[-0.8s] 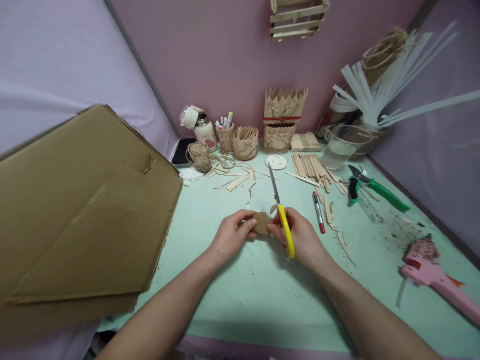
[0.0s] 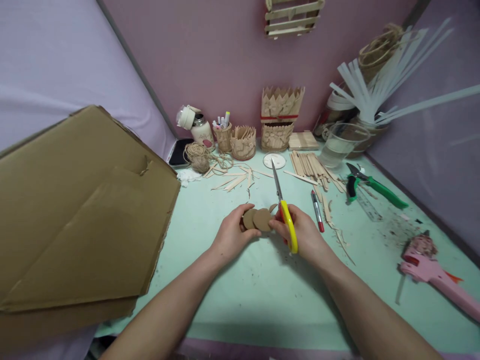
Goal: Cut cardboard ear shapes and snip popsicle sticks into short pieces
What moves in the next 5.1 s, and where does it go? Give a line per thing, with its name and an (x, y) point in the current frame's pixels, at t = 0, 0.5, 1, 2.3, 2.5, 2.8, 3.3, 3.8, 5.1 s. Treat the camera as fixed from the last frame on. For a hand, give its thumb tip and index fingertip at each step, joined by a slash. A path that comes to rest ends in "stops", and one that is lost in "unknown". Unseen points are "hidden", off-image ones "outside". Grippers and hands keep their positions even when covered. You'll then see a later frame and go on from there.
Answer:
scissors with yellow and red handles: (283, 206) (279, 209) (280, 208) (280, 210) (276, 208) (265, 212) (266, 210) (265, 211) (268, 214)
rounded cardboard ear piece: (263, 220) (260, 223) (259, 223) (258, 218) (257, 216) (253, 219) (255, 218) (255, 220) (255, 222)
left hand: (260, 233)/(255, 208) (262, 227)/(262, 210) (260, 227)/(260, 208) (254, 223)/(253, 217) (255, 221)/(252, 217) (255, 224)/(257, 216) (252, 222)/(255, 215) (253, 222)/(257, 222) (254, 229)/(255, 215)
right hand: (269, 220)/(277, 218) (266, 225)/(276, 220) (265, 225)/(275, 217) (266, 223)/(272, 212) (268, 220)/(272, 212) (266, 225)/(269, 216) (266, 222)/(268, 215) (265, 223)/(269, 218) (263, 228)/(270, 219)

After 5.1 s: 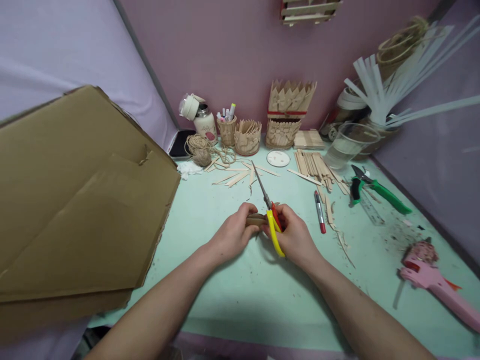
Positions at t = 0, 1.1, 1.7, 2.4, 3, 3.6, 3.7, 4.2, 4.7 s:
scissors with yellow and red handles: (271, 212) (286, 206) (285, 208) (266, 234) (266, 237) (270, 238) (269, 238) (269, 236) (286, 214)
rounded cardboard ear piece: (257, 220) (261, 215) (255, 212) (235, 201) (237, 206) (237, 208) (240, 210) (246, 216) (246, 216)
left hand: (255, 226)/(257, 213) (263, 220)/(257, 223) (259, 212)/(260, 209) (239, 198)/(240, 197) (244, 201)/(245, 202) (244, 203)/(244, 207) (247, 207)/(247, 210) (252, 211)/(252, 213) (251, 216)/(250, 217)
right hand: (264, 226)/(271, 218) (263, 221)/(276, 216) (265, 220)/(276, 214) (258, 257)/(267, 252) (258, 261)/(268, 258) (261, 249)/(279, 261) (261, 249)/(276, 258) (262, 242)/(278, 257) (274, 219)/(285, 233)

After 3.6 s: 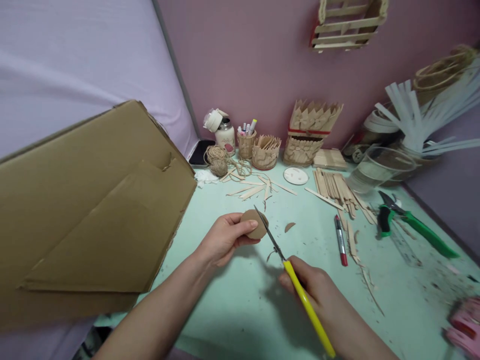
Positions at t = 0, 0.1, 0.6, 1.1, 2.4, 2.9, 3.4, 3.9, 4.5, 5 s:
scissors with yellow and red handles: (286, 263) (285, 262) (285, 260) (306, 239) (277, 232) (282, 230) (283, 228) (281, 224) (279, 224) (288, 231)
rounded cardboard ear piece: (253, 225) (256, 228) (261, 234) (261, 234) (261, 237) (262, 240) (263, 240) (264, 237) (262, 237) (265, 240)
left hand: (261, 221)/(261, 224) (265, 226)/(263, 228) (269, 230)/(268, 232) (267, 235)/(265, 236) (256, 243)/(259, 235) (254, 241)/(256, 245) (253, 241)/(256, 245) (253, 241)/(254, 243) (252, 241)/(252, 241) (258, 244)/(256, 246)
right hand: (276, 273)/(295, 290) (276, 273)/(291, 287) (277, 266)/(294, 286) (292, 242)/(302, 259) (274, 243)/(280, 241) (281, 243)/(283, 239) (279, 239)/(282, 237) (272, 230)/(273, 220) (269, 226)/(271, 215) (278, 227)/(279, 216)

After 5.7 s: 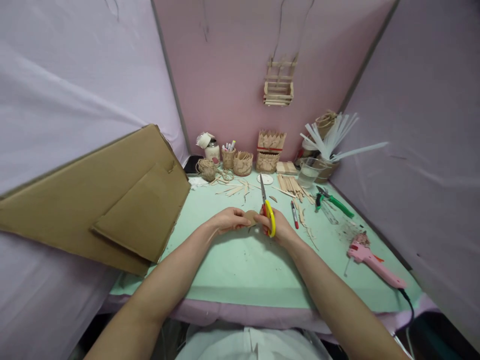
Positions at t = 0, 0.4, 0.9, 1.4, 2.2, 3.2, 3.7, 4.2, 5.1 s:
rounded cardboard ear piece: (251, 217) (253, 216) (251, 208) (254, 212) (251, 213) (257, 215) (260, 214) stops
left hand: (254, 223)/(248, 223) (249, 202)/(251, 216) (252, 208)/(251, 204) (254, 209)/(254, 209) (252, 211)/(251, 208) (248, 220)/(248, 206) (245, 222)/(248, 207) (240, 221)/(244, 206) (238, 219)/(241, 205)
right hand: (256, 211)/(253, 211) (258, 210)/(256, 208) (253, 216)/(266, 208) (254, 220)/(260, 207) (251, 221)/(254, 198) (253, 225)/(255, 203) (257, 223)/(257, 207) stops

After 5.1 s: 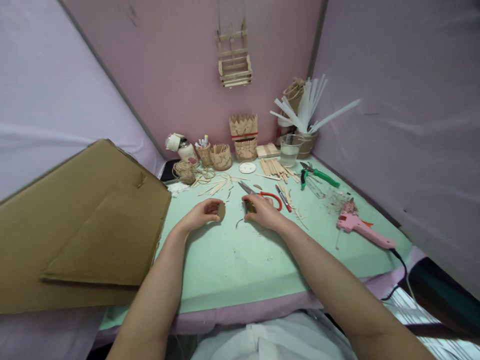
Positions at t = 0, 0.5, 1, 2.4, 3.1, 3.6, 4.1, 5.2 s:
rounded cardboard ear piece: (221, 210) (221, 211) (220, 212) (223, 218) (226, 218) (222, 219) stops
left hand: (222, 219)/(224, 203) (224, 219)/(224, 203) (221, 205)/(228, 204) (222, 228)/(226, 211) (225, 226)/(231, 208) (226, 230)/(226, 211) (227, 227)/(226, 211) (214, 201)/(217, 201)
right hand: (245, 217)/(242, 200) (246, 216)/(242, 201) (252, 198)/(244, 203) (245, 214)/(241, 203) (246, 218)/(240, 201) (244, 219)/(242, 207) (242, 219)/(243, 207) (232, 228)/(234, 233)

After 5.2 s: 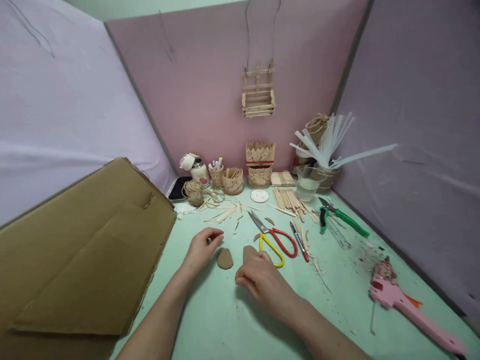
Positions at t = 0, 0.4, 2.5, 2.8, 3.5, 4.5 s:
green-handled pruning shears: (332, 212) (332, 212) (331, 210) (329, 211) hidden (252, 258)
thin popsicle stick piece: hidden hidden (214, 215) (205, 213) (216, 218) (229, 236)
left hand: (222, 235)/(224, 234) (208, 228)/(209, 228) (214, 215)/(215, 213) (206, 211)/(210, 210) (216, 217)/(218, 218) (232, 235)/(232, 243)
right hand: (238, 277)/(240, 285) (238, 308)/(236, 313) (319, 213)/(346, 203) (311, 219)/(339, 207) unknown

